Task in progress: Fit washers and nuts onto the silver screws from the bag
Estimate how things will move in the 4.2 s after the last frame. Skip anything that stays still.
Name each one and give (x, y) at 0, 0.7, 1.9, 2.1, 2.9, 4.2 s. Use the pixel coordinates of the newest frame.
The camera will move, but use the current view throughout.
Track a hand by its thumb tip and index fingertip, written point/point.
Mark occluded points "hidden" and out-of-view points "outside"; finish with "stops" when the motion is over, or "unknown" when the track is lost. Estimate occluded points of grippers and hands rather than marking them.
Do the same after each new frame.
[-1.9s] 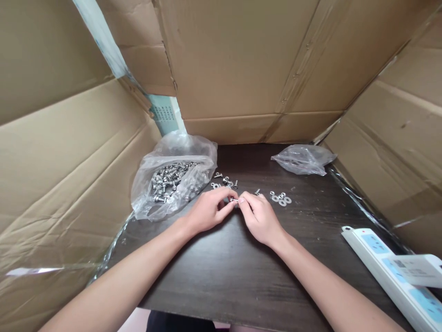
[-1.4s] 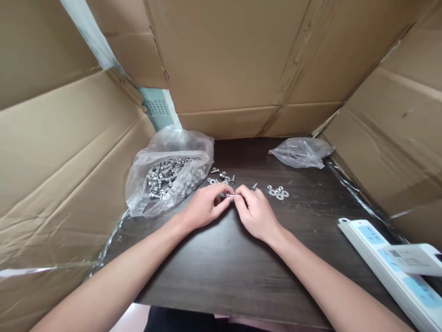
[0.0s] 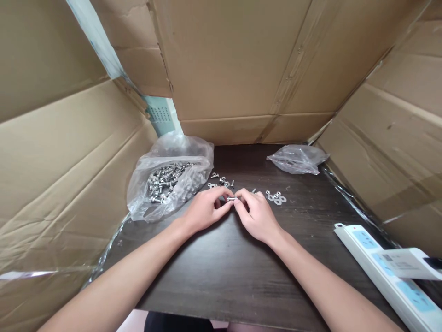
right hand: (235, 199)/(235, 204) (236, 199)/(235, 204) (263, 192)/(263, 199) (261, 199)/(262, 201) (240, 202)/(237, 200) (237, 203)/(237, 207)

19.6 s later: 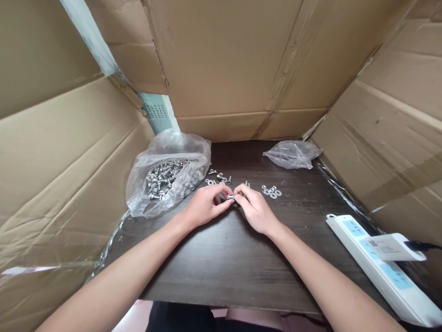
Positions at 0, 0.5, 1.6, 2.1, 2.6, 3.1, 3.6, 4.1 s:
right hand: (236, 193)/(236, 201) (235, 193)/(238, 205) (236, 196)/(230, 195) (236, 196)/(235, 200) stops

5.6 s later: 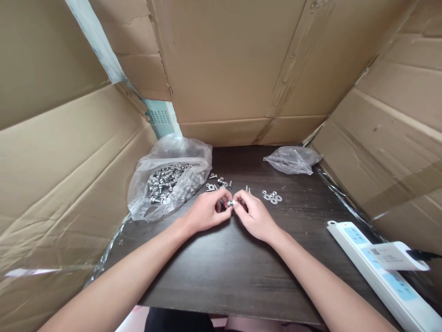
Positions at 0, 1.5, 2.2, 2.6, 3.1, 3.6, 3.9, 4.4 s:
right hand: (236, 203)/(235, 206) (232, 202)/(240, 214) (235, 202)/(235, 205) (235, 200)/(236, 207) (236, 203)/(234, 203) (238, 203)/(232, 200) (241, 203)/(234, 205) (236, 199)/(234, 205)

